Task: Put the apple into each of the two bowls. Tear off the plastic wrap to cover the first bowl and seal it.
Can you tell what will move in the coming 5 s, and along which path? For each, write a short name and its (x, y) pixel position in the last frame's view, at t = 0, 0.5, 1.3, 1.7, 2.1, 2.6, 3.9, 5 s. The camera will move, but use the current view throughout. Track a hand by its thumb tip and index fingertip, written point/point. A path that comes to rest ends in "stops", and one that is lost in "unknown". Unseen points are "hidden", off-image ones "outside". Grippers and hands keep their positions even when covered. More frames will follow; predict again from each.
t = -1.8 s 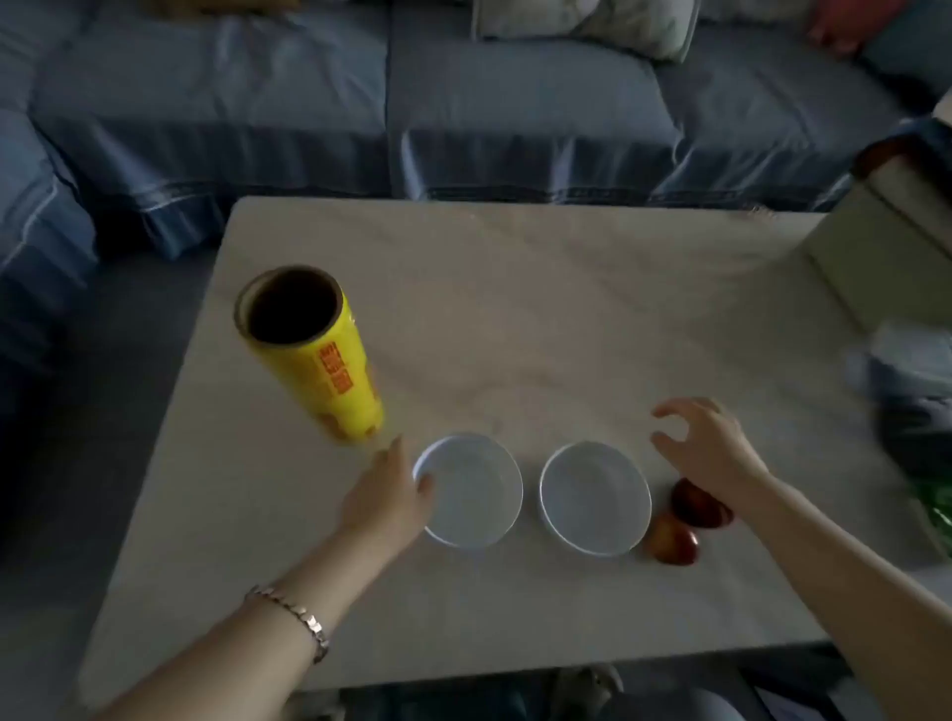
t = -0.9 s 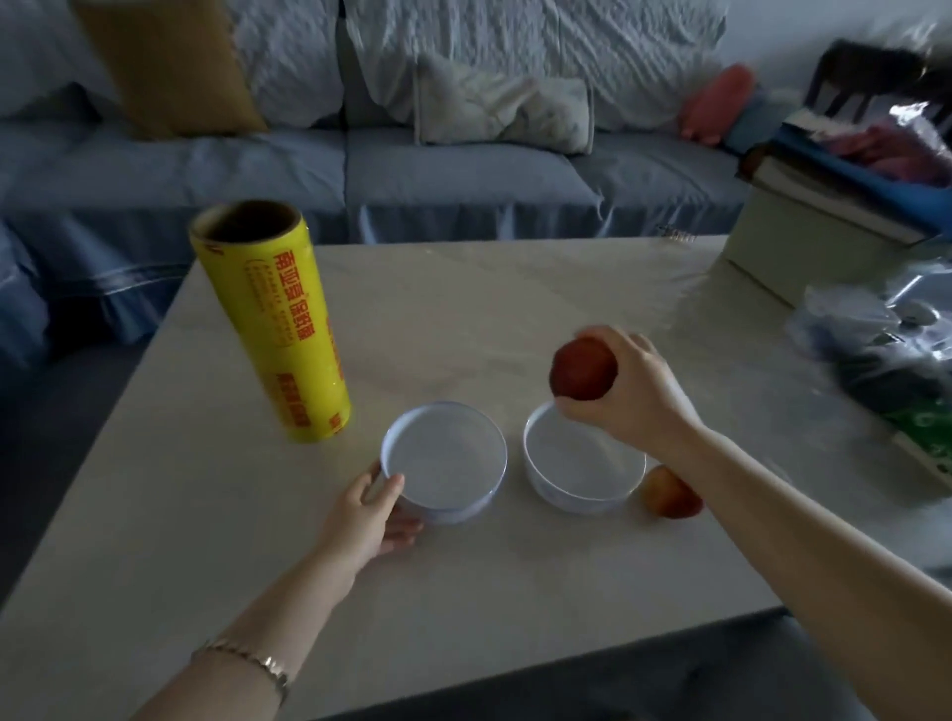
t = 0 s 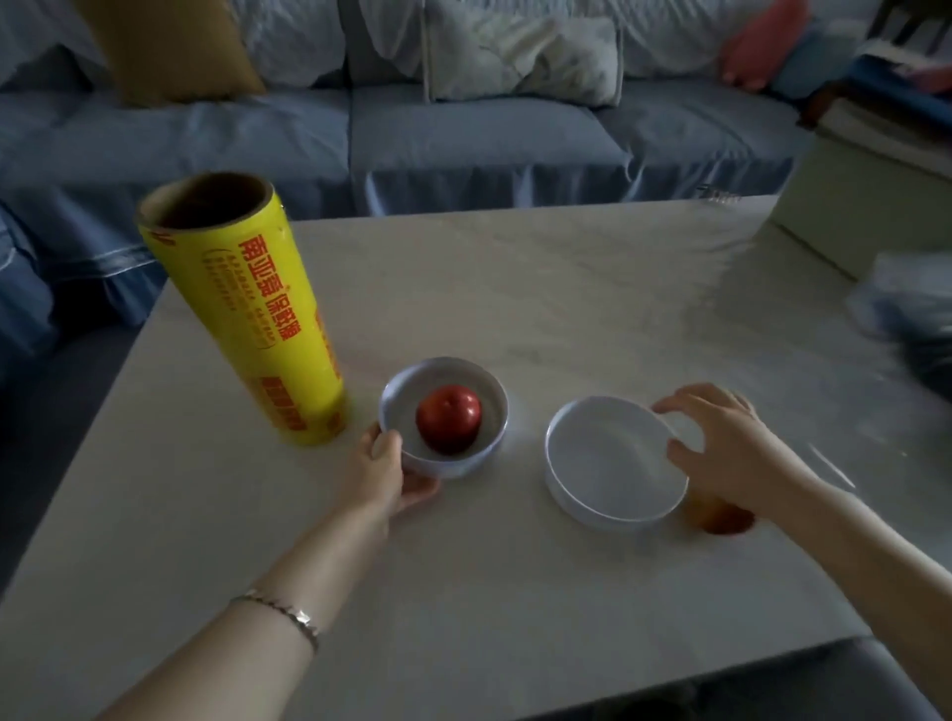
yellow plastic wrap roll: (256, 312) (256, 312) (256, 312) (267, 321) (236, 354) (348, 533) (363, 604) (386, 597)
white patterned bowl: (443, 418) (468, 370) stops
white bowl: (616, 462) (616, 462) (486, 517) (492, 551) stops
dark red apple: (449, 418) (460, 364) stops
red-yellow apple: (720, 510) (716, 490) (484, 526) (484, 535) stops
left hand: (397, 434)/(401, 420) (508, 419)/(491, 437) (440, 535)/(437, 496) (308, 330)/(191, 290) (268, 332)/(158, 281) (422, 492)/(347, 364) (376, 634)/(397, 470) (385, 571)/(392, 472)
right hand: (666, 447)/(648, 408) (695, 516)/(691, 466) (462, 551)/(458, 497) (453, 474)/(445, 439) (385, 420)/(366, 389) (327, 383)/(403, 289) (506, 403)/(496, 416) (441, 445)/(454, 400)

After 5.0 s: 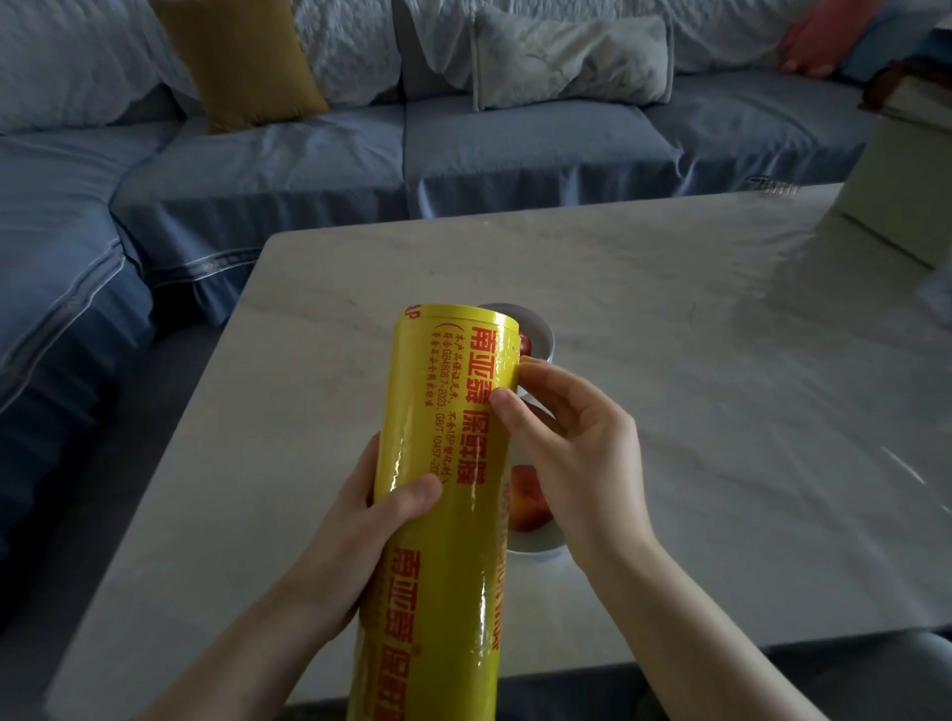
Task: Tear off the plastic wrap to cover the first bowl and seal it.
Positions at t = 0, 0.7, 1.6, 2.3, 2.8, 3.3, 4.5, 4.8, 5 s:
yellow plastic wrap roll: (440, 528) (428, 527) (422, 530) (427, 493) (453, 441) (464, 415) (457, 369) (480, 388) (504, 403)
clear plastic wrap sheet: hidden hidden hidden (551, 367) (540, 359) (529, 382) (529, 347) (571, 351) (591, 389)
left hand: (442, 492)/(447, 424) (430, 517)/(434, 427) (430, 509)/(424, 423) (470, 447)/(438, 379) (513, 392)/(445, 326) (501, 332)/(425, 323) (498, 384)/(429, 294) (531, 411)/(447, 296) (540, 387)/(462, 304)
right hand: (490, 395)/(502, 361) (513, 385)/(504, 390) (533, 392)/(513, 401) (542, 388)/(523, 409) (501, 441)/(516, 438) (465, 463)/(524, 464) (596, 409)/(586, 423) (553, 376)/(530, 392) (589, 384)/(608, 412)

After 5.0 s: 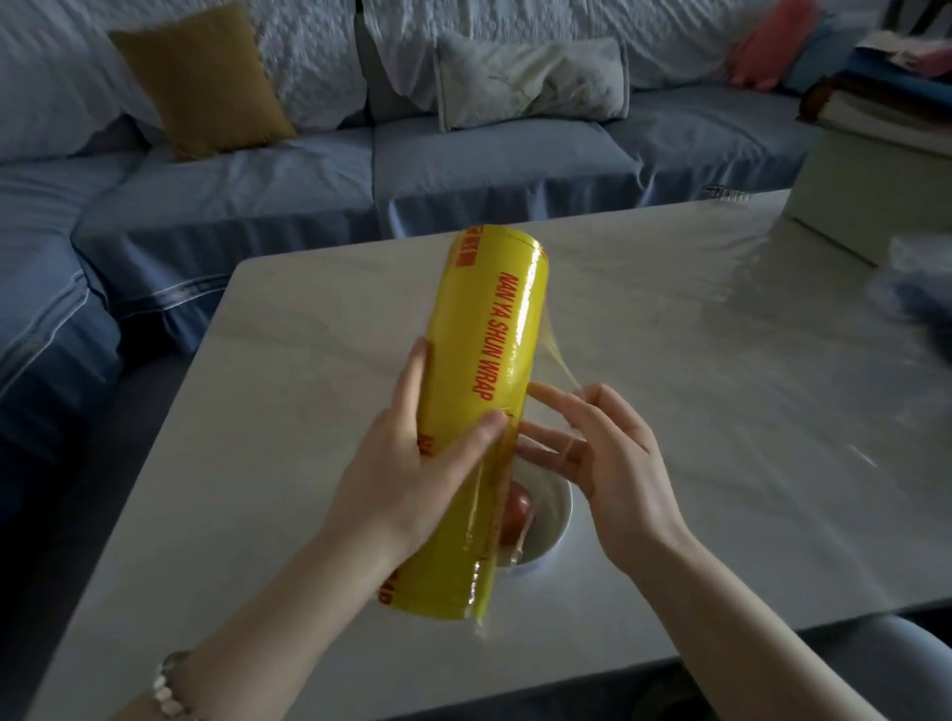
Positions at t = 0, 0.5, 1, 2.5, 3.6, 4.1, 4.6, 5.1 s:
yellow plastic wrap roll: (467, 421) (524, 467) (522, 457) (433, 502) (393, 517) (371, 553) (375, 573) (374, 575)
clear plastic wrap sheet: (550, 401) (606, 468) (603, 461) (512, 511) (504, 522) (518, 512) (540, 518) (523, 542)
left hand: (498, 404)/(422, 325) (576, 465)/(535, 385) (558, 452)/(529, 356) (466, 436)/(400, 389) (411, 474)/(386, 433) (416, 505)/(331, 447) (423, 518)/(320, 471) (400, 494)/(328, 454)
right hand: (549, 397)/(567, 423) (636, 403)/(591, 423) (657, 399)/(642, 440) (550, 477)/(542, 511) (559, 480)/(564, 517) (592, 477)/(592, 508) (599, 471)/(592, 429) (391, 458)/(401, 411)

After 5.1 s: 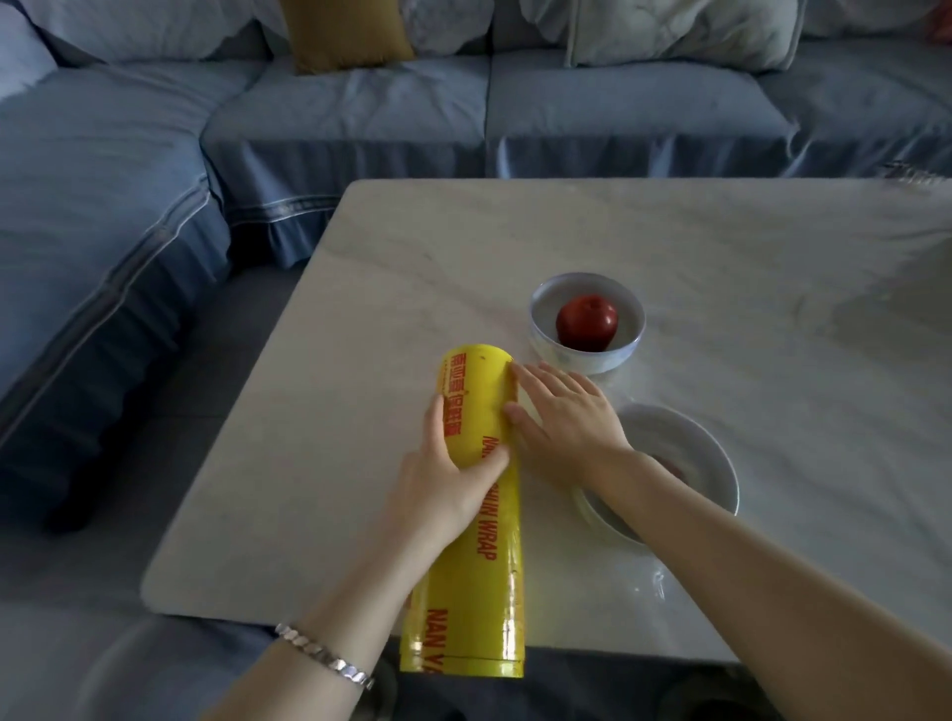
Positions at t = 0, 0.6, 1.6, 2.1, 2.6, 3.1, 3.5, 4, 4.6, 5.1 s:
yellow plastic wrap roll: (470, 508) (466, 505) (460, 506) (464, 506) (460, 504) (457, 506) (454, 503) (447, 503) (456, 500) (461, 447)
clear plastic wrap sheet: (625, 513) (614, 499) (605, 496) (615, 499) (611, 510) (602, 503) (605, 504) (608, 504) (625, 506) (611, 506)
left hand: (507, 437)/(438, 383) (512, 444)/(444, 391) (504, 436)/(439, 385) (505, 435)/(441, 389) (501, 428)/(435, 382) (497, 426)/(437, 389) (490, 428)/(436, 389) (485, 426)/(429, 389) (496, 426)/(431, 371) (497, 381)/(436, 331)
right hand: (500, 400)/(510, 354) (507, 408)/(513, 367) (528, 361)/(536, 392) (512, 416)/(516, 404) (499, 452)/(538, 449) (510, 401)/(505, 390) (550, 368)/(535, 368) (641, 323)/(588, 346) (496, 510)/(531, 500) (502, 423)/(509, 403)

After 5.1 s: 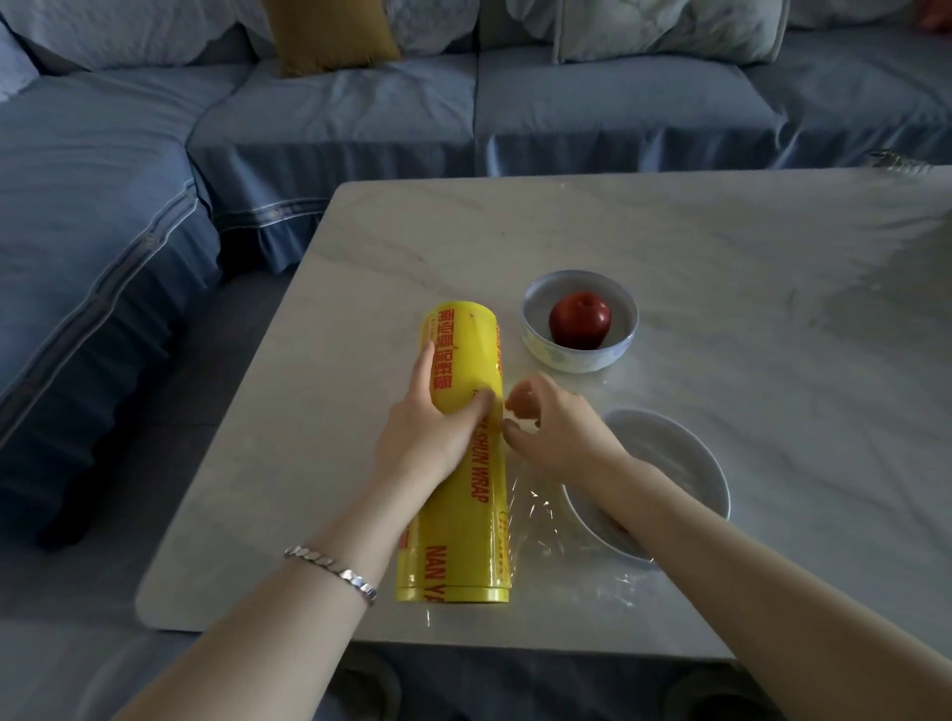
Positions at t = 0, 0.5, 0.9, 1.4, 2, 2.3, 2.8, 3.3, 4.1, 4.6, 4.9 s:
yellow plastic wrap roll: (457, 450) (455, 450) (446, 450) (449, 452) (452, 452) (449, 452) (452, 451) (454, 454) (378, 303) (386, 274) (372, 281)
clear plastic wrap sheet: (610, 505) (610, 503) (612, 501) (629, 495) (634, 495) (614, 507) (634, 495) (639, 496) (648, 474) (621, 496) (623, 499)
left hand: (491, 383)/(429, 334) (488, 387)/(427, 340) (477, 383)/(418, 344) (477, 385)/(421, 348) (482, 387)/(423, 346) (477, 386)/(421, 347) (485, 386)/(424, 346) (483, 387)/(422, 345) (421, 289)/(295, 228) (440, 288)/(311, 226) (431, 305)/(290, 267)
right hand: (498, 424)/(505, 404) (507, 401)/(514, 432) (553, 404)/(544, 416) (484, 501)/(525, 498) (506, 434)/(482, 437) (541, 445)/(513, 470) (486, 518)/(519, 523) (527, 495)/(537, 508) (540, 497)/(500, 515) (699, 419)/(679, 409) (671, 419)/(652, 430)

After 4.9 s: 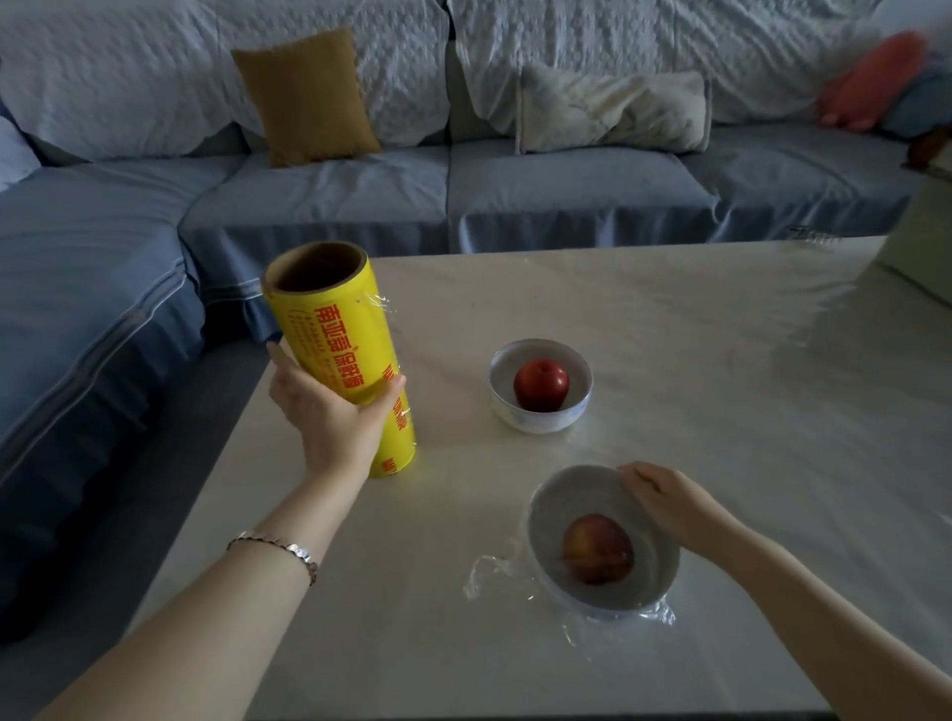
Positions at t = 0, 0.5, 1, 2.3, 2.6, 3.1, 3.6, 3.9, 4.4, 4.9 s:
white bowl: (601, 541) (577, 545) (569, 561) (569, 561) (569, 561) (569, 561) (569, 561) (569, 561) (573, 551) (578, 531)
red-yellow apple: (597, 549) (574, 551) (563, 562) stops
clear plastic wrap sheet: (586, 553) (565, 555) (563, 559) (565, 553) (565, 555) (561, 563) (556, 574) (556, 570) (577, 553) (585, 537)
left hand: (399, 377)/(272, 348) (508, 476)/(506, 499) (501, 443)/(512, 462) (506, 457)/(485, 491) (496, 454)/(485, 486) (475, 446)/(480, 479) (492, 503)/(481, 511) (467, 496)/(442, 488) (613, 632)/(553, 457) (609, 611)/(554, 444)
right hand: (623, 473)/(608, 484) (632, 525)/(622, 524) (553, 444)/(542, 445) (569, 457)/(620, 472) (573, 457)/(617, 480) (569, 449)/(605, 480) (560, 472)/(599, 492) (595, 485)/(607, 529) (608, 466)/(618, 484) (652, 444)/(655, 461)

